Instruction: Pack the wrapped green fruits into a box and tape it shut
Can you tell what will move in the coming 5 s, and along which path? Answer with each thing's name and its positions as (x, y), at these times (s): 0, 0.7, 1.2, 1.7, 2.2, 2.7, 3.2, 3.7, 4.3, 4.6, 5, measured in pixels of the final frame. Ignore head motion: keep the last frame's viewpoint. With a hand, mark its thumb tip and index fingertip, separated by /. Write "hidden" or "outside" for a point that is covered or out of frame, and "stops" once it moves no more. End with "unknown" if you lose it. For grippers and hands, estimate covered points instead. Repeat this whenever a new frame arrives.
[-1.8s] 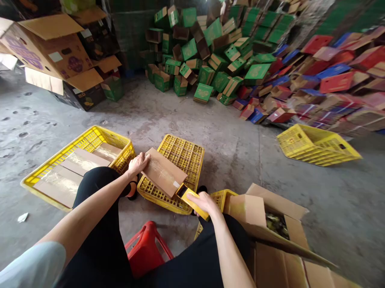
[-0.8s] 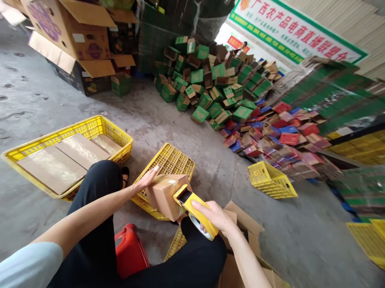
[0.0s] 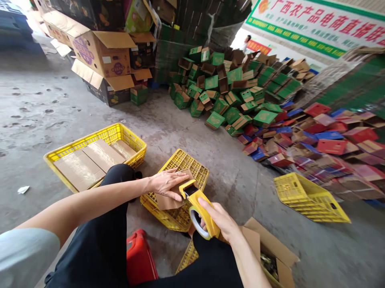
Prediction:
small brown cardboard box: (172, 194) (178, 193) (180, 190) (182, 193) (181, 190) (179, 193) (176, 199) (173, 206) stops
yellow tape dispenser: (200, 208) (204, 222) (205, 223) (205, 236) (198, 226) (194, 227) (193, 218) (178, 193) (179, 197) (182, 204) (182, 204)
left hand: (180, 205)/(191, 179) (177, 214)/(193, 188) (178, 220)/(197, 192) (183, 217)/(195, 189) (192, 200)/(193, 176) (185, 173)/(175, 178) unknown
right hand: (198, 196)/(199, 212) (202, 210)/(203, 226) (204, 213)/(203, 227) (205, 225)/(203, 238) (198, 219)/(196, 229) (194, 221)/(190, 229) (192, 212)/(192, 225) (173, 181)/(173, 192) (175, 185)/(176, 197) (181, 194)/(182, 206) (179, 194)/(180, 207)

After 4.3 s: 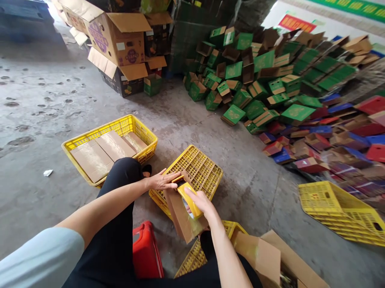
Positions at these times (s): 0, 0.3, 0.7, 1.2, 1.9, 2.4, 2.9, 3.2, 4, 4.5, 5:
small brown cardboard box: (182, 210) (182, 210) (184, 210) (182, 208) (182, 208) (183, 208) (183, 207) (183, 207) (185, 197) stops
yellow tape dispenser: (189, 199) (192, 208) (192, 208) (195, 214) (197, 217) (199, 222) (204, 231) (204, 232) (202, 220) (202, 226) (201, 225)
left hand: (177, 185)/(182, 173) (176, 195)/(183, 175) (174, 208)/(186, 186) (174, 207)/(185, 186) (177, 212)/(190, 191) (176, 222)/(192, 198) (177, 220)/(192, 198) (175, 221)/(192, 203) (180, 213)/(194, 197) (180, 217)/(195, 201) (180, 218)/(196, 201)
right hand: (186, 186)/(186, 199) (191, 197)/(192, 209) (189, 197)/(190, 210) (194, 204)/(194, 217) (195, 207)/(196, 222) (197, 210)/(197, 225) (203, 220)/(203, 235) (203, 219)/(203, 235) (201, 211)/(201, 225) (201, 216)/(201, 230) unknown

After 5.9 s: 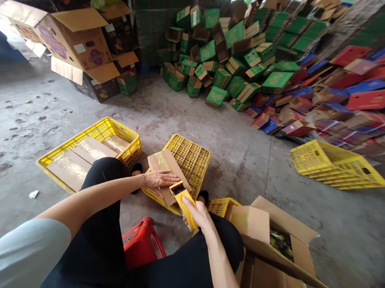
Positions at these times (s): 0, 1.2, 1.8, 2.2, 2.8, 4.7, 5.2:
small brown cardboard box: (168, 176) (165, 173) (166, 171) (168, 170) (168, 168) (171, 186) (167, 192)
yellow tape dispenser: (185, 205) (187, 208) (189, 213) (188, 211) (189, 215) (202, 237) (202, 254)
left hand: (165, 196)/(178, 183) (170, 206)/(181, 182) (170, 203)/(182, 187) (169, 195)/(182, 187) (168, 192)/(182, 185) (159, 154)/(156, 162) unknown
right hand: (184, 194)/(183, 208) (186, 199)/(185, 210) (187, 204)/(186, 215) (187, 202)/(185, 215) (188, 207)/(186, 218) (197, 221)/(204, 242) (192, 235)/(208, 262)

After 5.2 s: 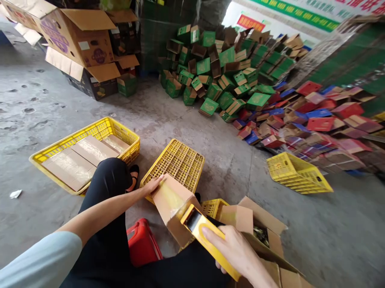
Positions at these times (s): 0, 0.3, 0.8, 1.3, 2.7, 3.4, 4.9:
small brown cardboard box: (172, 192) (171, 196) (171, 198) (173, 201) (173, 187) (172, 190) (175, 188)
yellow tape dispenser: (209, 239) (193, 210) (193, 209) (197, 219) (200, 211) (204, 223) (198, 222)
right hand: (202, 225)/(213, 246) (190, 199)/(194, 216) (190, 198)/(192, 212) (195, 207)/(198, 223) (198, 201)/(199, 215) (203, 213)/(204, 226) (198, 213)/(198, 223)

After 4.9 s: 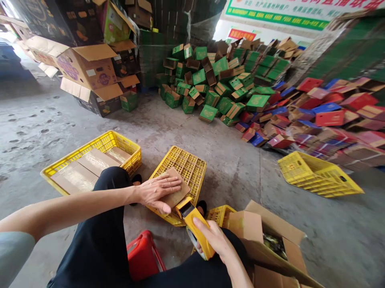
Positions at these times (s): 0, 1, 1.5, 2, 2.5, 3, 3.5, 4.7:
small brown cardboard box: (170, 191) (172, 197) (172, 195) (166, 194) (166, 199) (165, 205) (168, 204) (169, 202)
yellow tape dispenser: (196, 227) (196, 218) (186, 197) (169, 183) (167, 187) (164, 192) (169, 193) (181, 203)
left hand: (170, 209)/(181, 185) (167, 172)/(168, 181) (165, 170)/(165, 172) (150, 164)/(154, 167) (151, 181)/(154, 172) (147, 207)/(153, 180) (153, 201)/(158, 181) (156, 208)/(162, 184)
right hand: (194, 216)/(196, 229) (194, 209)/(195, 222) (184, 190)/(185, 201) (165, 175)/(167, 186) unknown

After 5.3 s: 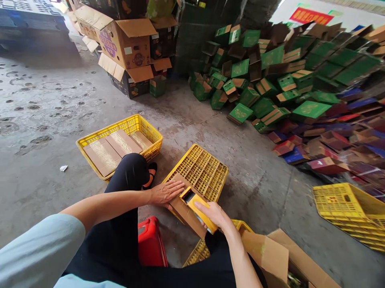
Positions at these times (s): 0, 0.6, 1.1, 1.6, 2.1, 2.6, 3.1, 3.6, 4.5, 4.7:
small brown cardboard box: (187, 207) (189, 206) (189, 207) (188, 205) (192, 203) (191, 202) (193, 201) (187, 187) stops
yellow tape dispenser: (199, 210) (209, 223) (210, 223) (214, 231) (214, 229) (214, 229) (216, 233) (214, 227) (209, 218) (215, 229)
left hand: (174, 210)/(185, 189) (175, 214)/(187, 195) (182, 220)/(190, 200) (181, 219)/(189, 200) (179, 211)/(190, 194) (184, 220)/(195, 202) (183, 216)/(195, 201) (181, 199)/(191, 189) (184, 208)/(195, 190) (185, 208)/(196, 190)
right hand: (195, 201)/(199, 214) (206, 216)/(210, 226) (206, 217)/(210, 227) (213, 225)/(216, 235) (211, 220)/(213, 233) (213, 221)/(214, 234) (214, 225)/(214, 237) unknown

